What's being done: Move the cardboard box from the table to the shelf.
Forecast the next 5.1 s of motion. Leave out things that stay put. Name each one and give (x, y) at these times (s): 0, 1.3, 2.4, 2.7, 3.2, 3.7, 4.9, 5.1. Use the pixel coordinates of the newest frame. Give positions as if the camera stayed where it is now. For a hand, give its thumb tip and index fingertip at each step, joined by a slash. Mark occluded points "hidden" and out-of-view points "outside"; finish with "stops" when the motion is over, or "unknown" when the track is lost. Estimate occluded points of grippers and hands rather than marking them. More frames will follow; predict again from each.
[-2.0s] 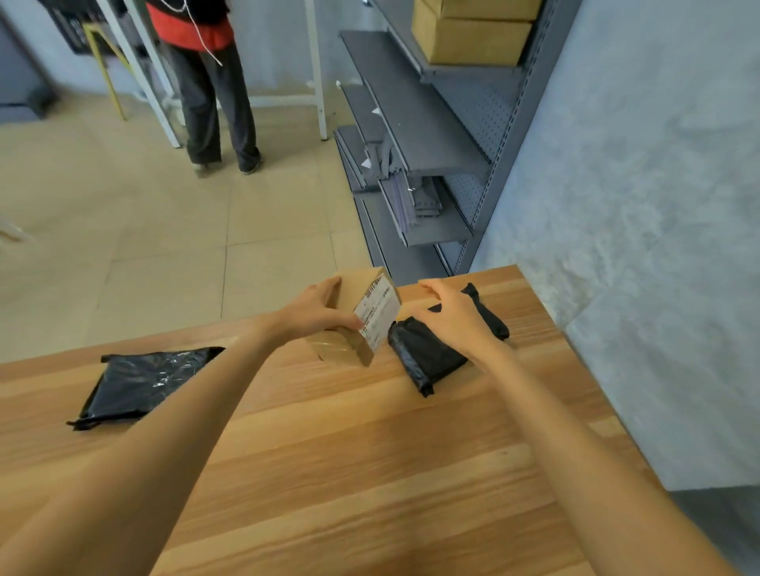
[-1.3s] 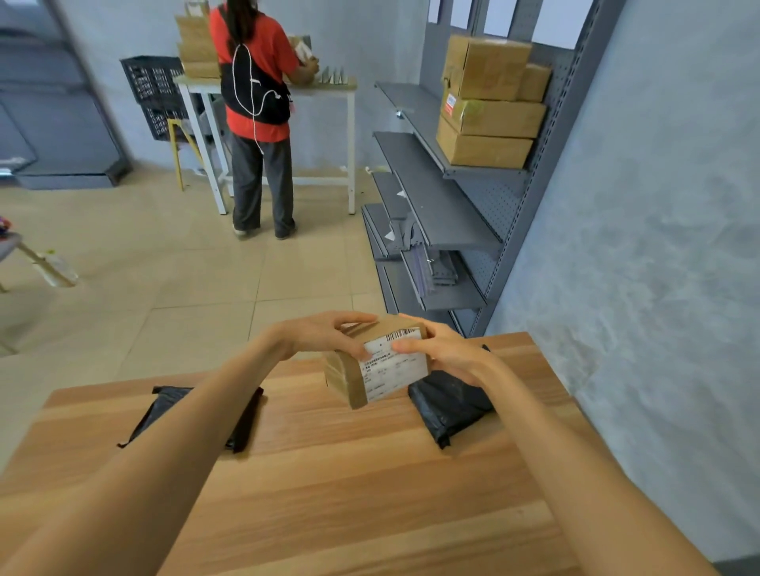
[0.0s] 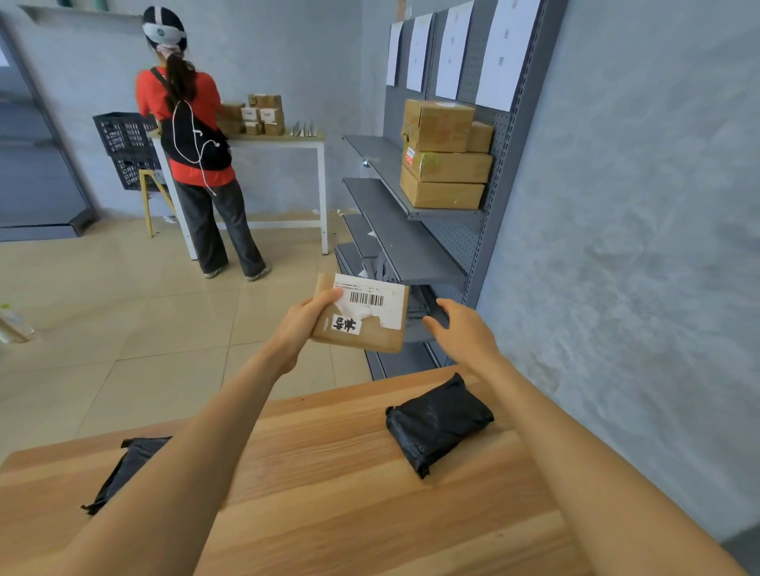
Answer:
small cardboard box with white label: (361, 314) (497, 438) hidden hidden hidden hidden hidden hidden
left hand: (340, 293)/(348, 306) (484, 359)/(486, 383) unknown
right hand: (425, 316)/(438, 297) (648, 487)/(677, 441) unknown

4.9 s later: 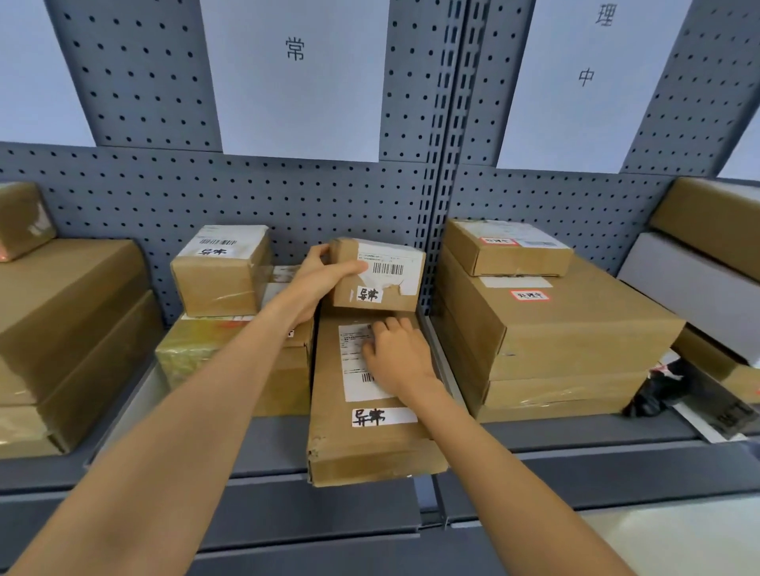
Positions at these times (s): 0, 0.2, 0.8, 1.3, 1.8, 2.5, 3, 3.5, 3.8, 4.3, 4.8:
left hand: (367, 265)/(337, 248) (369, 268)/(337, 250) (357, 298)/(334, 258) (348, 289)/(316, 245) (313, 281)/(311, 254) outside unknown
right hand: (366, 334)/(372, 326) (365, 334)/(374, 329) (364, 335)/(376, 331) (364, 336)/(374, 330) (363, 336)/(373, 325) (125, 357)/(131, 314) outside unknown

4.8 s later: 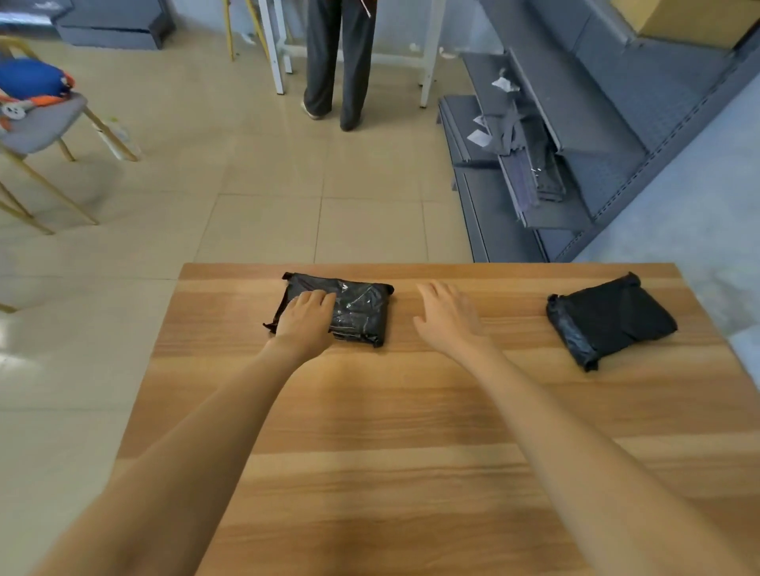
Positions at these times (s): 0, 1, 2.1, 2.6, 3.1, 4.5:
glossy black plastic mailer bag: (337, 309) (331, 305) (406, 327) (493, 314) (557, 289) hidden
left hand: (330, 327)/(333, 286) (338, 323)/(346, 287) (429, 322)/(428, 310) (510, 297)/(481, 270) (579, 236)/(537, 250) unknown
right hand: (419, 312)/(420, 280) (410, 322)/(414, 294) (475, 331)/(472, 283) (539, 251)/(536, 224) (717, 236)/(742, 179) unknown

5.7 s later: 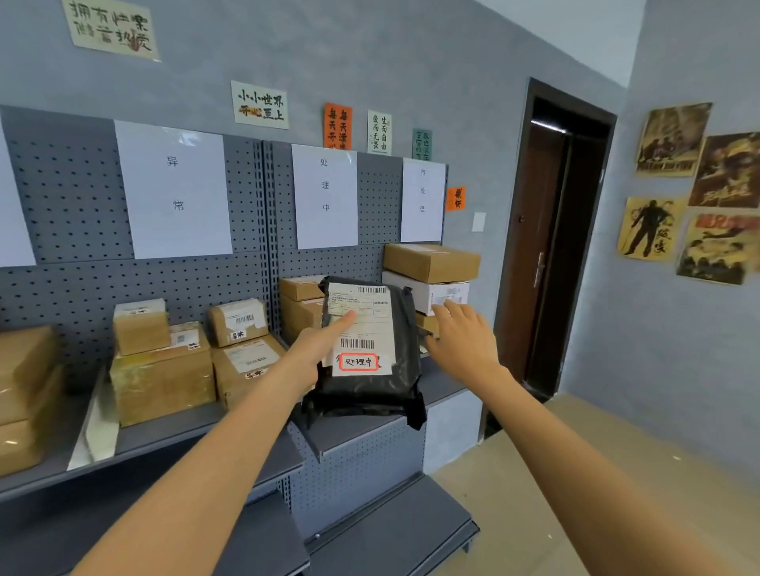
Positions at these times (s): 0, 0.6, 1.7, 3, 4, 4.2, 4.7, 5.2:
glossy black plastic mailer bag: (366, 350) (327, 302) (393, 289) (323, 277) stops
left hand: (358, 316)/(357, 332) (315, 281)/(318, 285) (383, 277)/(380, 283) (306, 267)/(304, 275) (301, 263)/(299, 275) (301, 266)/(299, 277) (299, 256)/(296, 271) (298, 270)/(289, 269)
right hand: (427, 330)/(435, 311) (402, 292)/(407, 278) (418, 276)/(415, 264) (350, 287)/(351, 289) (349, 287)/(347, 292) (347, 287)/(347, 292) (349, 287)/(349, 293) (354, 271)/(350, 266)

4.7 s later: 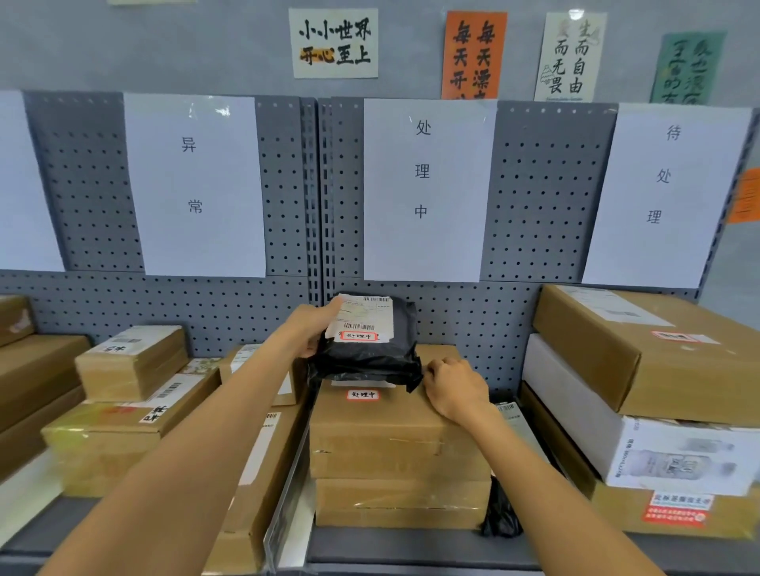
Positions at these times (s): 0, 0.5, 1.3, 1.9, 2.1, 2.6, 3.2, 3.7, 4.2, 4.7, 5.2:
glossy black plastic mailer bag: (367, 337) (373, 322) stops
left hand: (340, 297)/(334, 321) (294, 336)/(292, 327) outside unknown
right hand: (429, 367)/(434, 372) (431, 343)/(433, 330) (56, 400)/(66, 333) unknown

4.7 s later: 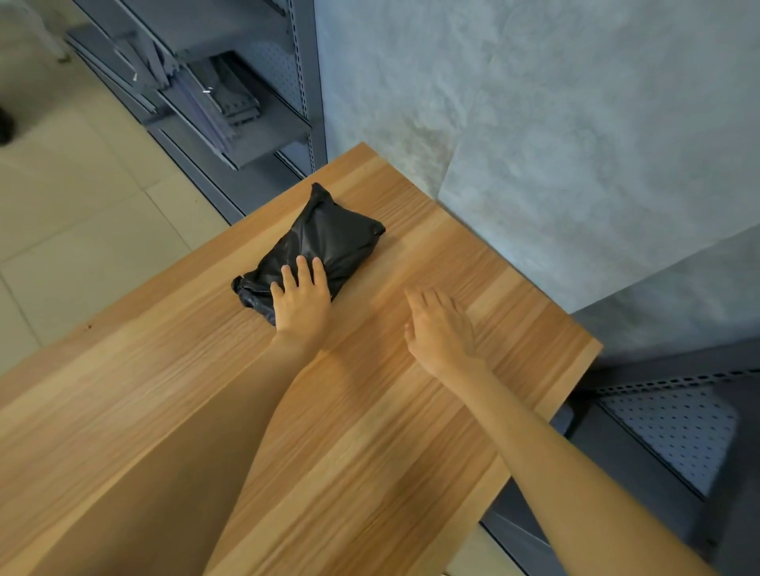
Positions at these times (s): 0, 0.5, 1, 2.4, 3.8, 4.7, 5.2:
matte black plastic mailer bag: (312, 257) (350, 256) (392, 288) outside hidden hidden hidden
left hand: (322, 290)/(310, 256) (315, 258)/(318, 262) (385, 208)/(391, 227) unknown
right hand: (408, 321)/(408, 288) (431, 283)/(430, 244) (485, 288)/(457, 175) outside unknown

